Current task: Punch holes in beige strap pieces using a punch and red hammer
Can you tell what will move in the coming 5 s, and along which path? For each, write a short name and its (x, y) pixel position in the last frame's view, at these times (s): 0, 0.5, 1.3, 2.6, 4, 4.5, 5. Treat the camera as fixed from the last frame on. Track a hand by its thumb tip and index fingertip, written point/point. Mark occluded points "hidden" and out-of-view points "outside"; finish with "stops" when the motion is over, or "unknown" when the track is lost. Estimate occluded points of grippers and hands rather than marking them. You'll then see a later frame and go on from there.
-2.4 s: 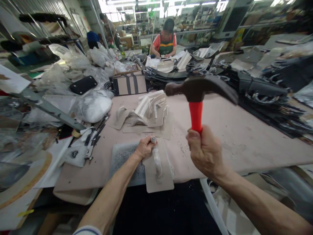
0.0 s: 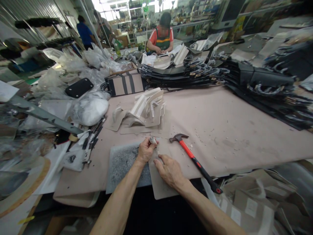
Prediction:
red and black claw hammer: (191, 155) (191, 158) (198, 128) (193, 160) stops
metal hole punch: (153, 142) (155, 145) (156, 144) (133, 145) hidden (134, 144) (135, 144)
beige piece with strap handle: (162, 173) (164, 173) (164, 173) (156, 150) outside hidden hidden
left hand: (157, 144)/(155, 141) (157, 147)/(159, 146) (157, 147)/(159, 147) (139, 147)/(137, 144) unknown
right hand: (156, 160)/(157, 157) (189, 159)/(190, 158) (185, 140)/(185, 146) (170, 147)/(169, 146) outside unknown

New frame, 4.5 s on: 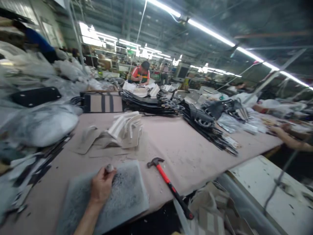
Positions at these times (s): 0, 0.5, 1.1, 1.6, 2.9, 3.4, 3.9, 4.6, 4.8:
red and black claw hammer: (167, 180) (167, 180) (167, 180) (167, 180) (167, 180) (167, 180) (167, 180) (166, 179) (159, 167)
metal hole punch: (109, 170) (110, 169) (108, 169) (99, 172) (126, 164) (127, 166) (128, 166) (131, 168) (131, 168)
beige piece with strap handle: (133, 135) (133, 135) (132, 134) (135, 192) (135, 200) (134, 201) (135, 200) (136, 203) (136, 203)
left hand: (115, 169)/(113, 168) (113, 169)/(113, 168) (115, 169)/(113, 168) (108, 169)/(105, 167) (131, 166)/(129, 163) (132, 167)/(131, 163) (132, 168)/(131, 165) (132, 171)/(134, 171) (133, 172)/(134, 172)

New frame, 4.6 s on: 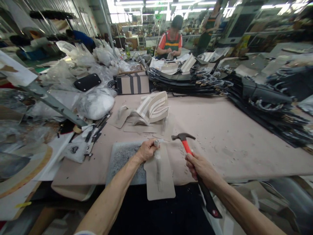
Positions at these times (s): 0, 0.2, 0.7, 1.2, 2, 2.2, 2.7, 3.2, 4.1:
red and black claw hammer: (193, 161) (185, 147) (177, 152) (191, 153) (192, 160) (192, 160) (192, 160) (194, 161) (183, 143)
metal hole punch: (156, 144) (157, 144) (156, 146) (155, 145) (135, 134) (139, 134) (152, 139) (153, 139) (156, 143)
beige piece with strap handle: (159, 171) (159, 171) (159, 171) (159, 171) (159, 162) (162, 166) (159, 169) stops
left hand: (157, 146)/(159, 147) (158, 147)/(159, 148) (157, 147)/(159, 148) (157, 148)/(159, 147) (142, 134)/(138, 132) (147, 136)/(144, 133) (157, 141)/(155, 139) (157, 142)/(155, 139) (157, 146)/(159, 145)
right hand: (187, 153)/(188, 158) (180, 149)/(184, 155) (178, 152)/(181, 157) (178, 159)/(174, 150) (165, 157)/(166, 158) (161, 159)/(164, 153) (154, 160)/(158, 153) (190, 161)/(193, 160) (181, 144)/(184, 149)

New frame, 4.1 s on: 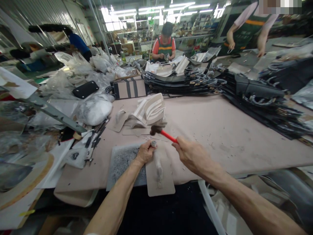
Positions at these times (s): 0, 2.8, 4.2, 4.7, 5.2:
red and black claw hammer: (176, 142) (188, 157) stops
metal hole punch: (153, 144) (133, 150) (143, 139) (152, 139) (155, 140)
left hand: (155, 146)/(156, 146) (135, 147)/(139, 147) (148, 140)/(145, 137) (157, 141)/(156, 139) (157, 143)/(158, 141)
right hand: (175, 143)/(178, 147) (132, 149)/(130, 148) (174, 185)/(163, 179) (175, 180)/(166, 179) (188, 163)/(185, 155)

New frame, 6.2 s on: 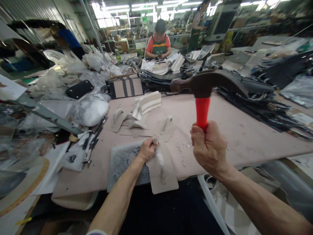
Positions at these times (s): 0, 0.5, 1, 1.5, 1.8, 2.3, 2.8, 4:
red and black claw hammer: (202, 121) (187, 153) (190, 156) (190, 156) (190, 156) (190, 156) (190, 156) (178, 133)
metal hole punch: (155, 142) (156, 143) (150, 137) (145, 137) (150, 140) (151, 141) (151, 141) (154, 144)
beige piece with strap handle: (162, 168) (162, 168) (160, 169) (161, 160) (161, 170) stops
beige piece with strap handle: (162, 168) (162, 168) (160, 169) (161, 160) (161, 170) stops
left hand: (156, 146)/(159, 145) (157, 146)/(159, 144) (155, 138)/(152, 138) (151, 139)/(149, 136) (155, 142)/(153, 140) (156, 143)/(153, 140) (156, 143)/(154, 141) (156, 147)/(157, 147)
right hand: (188, 134)/(189, 138) (186, 154)/(187, 157) (158, 163)/(157, 163) (163, 152)/(163, 148) (153, 155)/(156, 147) (155, 157)/(157, 160) (155, 157)/(156, 159) (178, 136)/(181, 140)

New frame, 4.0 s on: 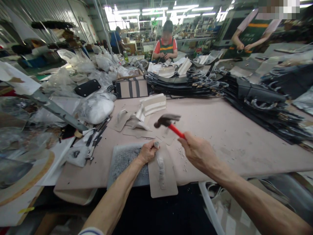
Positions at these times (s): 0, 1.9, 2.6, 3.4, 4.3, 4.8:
red and black claw hammer: (182, 136) (190, 164) stops
metal hole punch: (156, 145) (137, 151) (137, 148) (144, 142) (153, 144) (154, 146)
beige piece with strap handle: (162, 172) outside hidden hidden hidden hidden
beige piece with strap handle: (162, 172) outside hidden hidden hidden hidden
beige piece with strap handle: (169, 133) (169, 133) (170, 128) (160, 171) (161, 173) (162, 174)
left hand: (158, 148)/(159, 148) (141, 153)/(139, 153) (141, 147)/(140, 147) (149, 143)/(147, 140) (157, 147)/(156, 144) (157, 149)/(159, 148)
right hand: (181, 139)/(184, 144) outside (169, 124)/(174, 117) (160, 168)/(154, 156) (158, 162)/(155, 163) (184, 157)/(186, 152)

